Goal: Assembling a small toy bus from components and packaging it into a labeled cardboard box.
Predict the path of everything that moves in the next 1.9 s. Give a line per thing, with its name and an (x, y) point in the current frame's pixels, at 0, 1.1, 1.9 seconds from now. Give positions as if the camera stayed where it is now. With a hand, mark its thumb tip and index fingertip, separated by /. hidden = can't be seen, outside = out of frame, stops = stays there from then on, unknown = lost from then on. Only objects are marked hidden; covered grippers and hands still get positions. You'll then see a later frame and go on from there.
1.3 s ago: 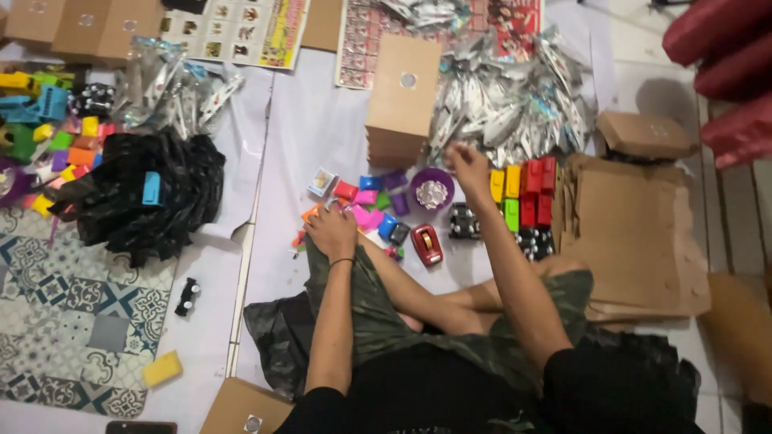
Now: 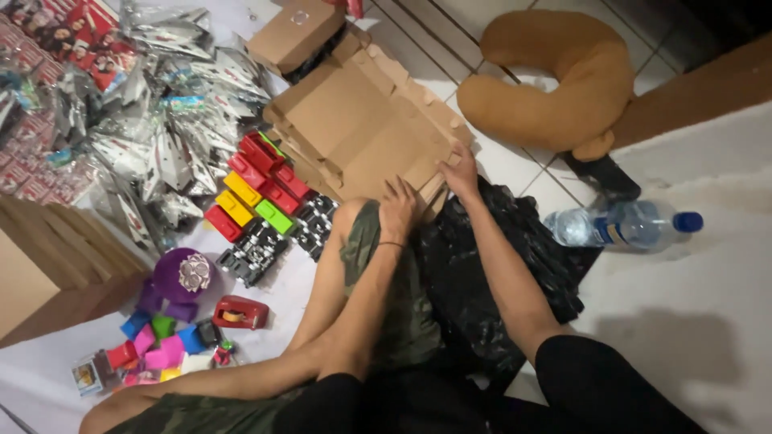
flat brown cardboard box blank: (368, 130) (406, 105) (215, 313)
left hand: (404, 192)/(402, 179) (411, 209)/(364, 166) (209, 370)/(180, 349)
right hand: (438, 161)/(456, 141) (469, 133)/(492, 114) (341, 199)/(337, 165)

